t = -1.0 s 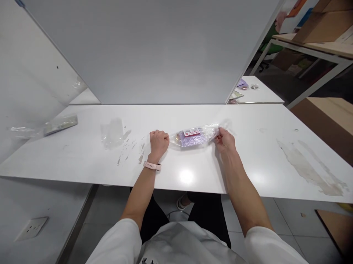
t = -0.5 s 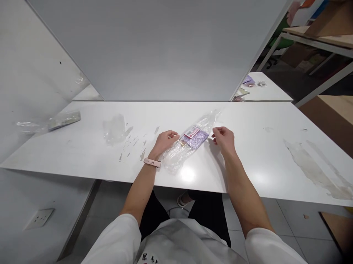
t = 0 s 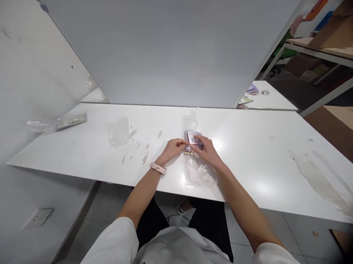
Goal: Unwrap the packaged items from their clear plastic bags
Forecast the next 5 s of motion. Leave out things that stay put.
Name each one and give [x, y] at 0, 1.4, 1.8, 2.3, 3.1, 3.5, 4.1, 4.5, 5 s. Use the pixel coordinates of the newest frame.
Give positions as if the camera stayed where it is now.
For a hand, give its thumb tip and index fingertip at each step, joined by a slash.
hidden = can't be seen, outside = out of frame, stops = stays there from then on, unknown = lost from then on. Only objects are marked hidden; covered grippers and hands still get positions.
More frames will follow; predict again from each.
clear plastic wrap: [196, 150] [199, 158] [192, 157] [194, 152] stops
stack of purple and gold packets: [192, 142] [194, 140] [188, 141] [198, 140] [205, 142] [208, 144] [208, 144] [202, 144] [201, 140]
small red and white packet: [192, 137] hidden hidden hidden [188, 143] [188, 143] [182, 141] [204, 141] hidden
left hand: [185, 145]/[189, 145] [184, 139]/[185, 135] [189, 140]/[188, 138] [195, 152]/[200, 142] [187, 152]/[185, 131] [183, 150]/[190, 133] [179, 151]/[182, 129] [178, 150]/[186, 139] [176, 149]/[186, 141]
right hand: [190, 146]/[193, 136] [198, 138]/[194, 134] [194, 139]/[193, 136] [202, 134]/[201, 131] [200, 146]/[204, 135] [248, 138]/[250, 132] [186, 144]/[185, 138] [200, 143]/[206, 134] [207, 148]/[205, 136]

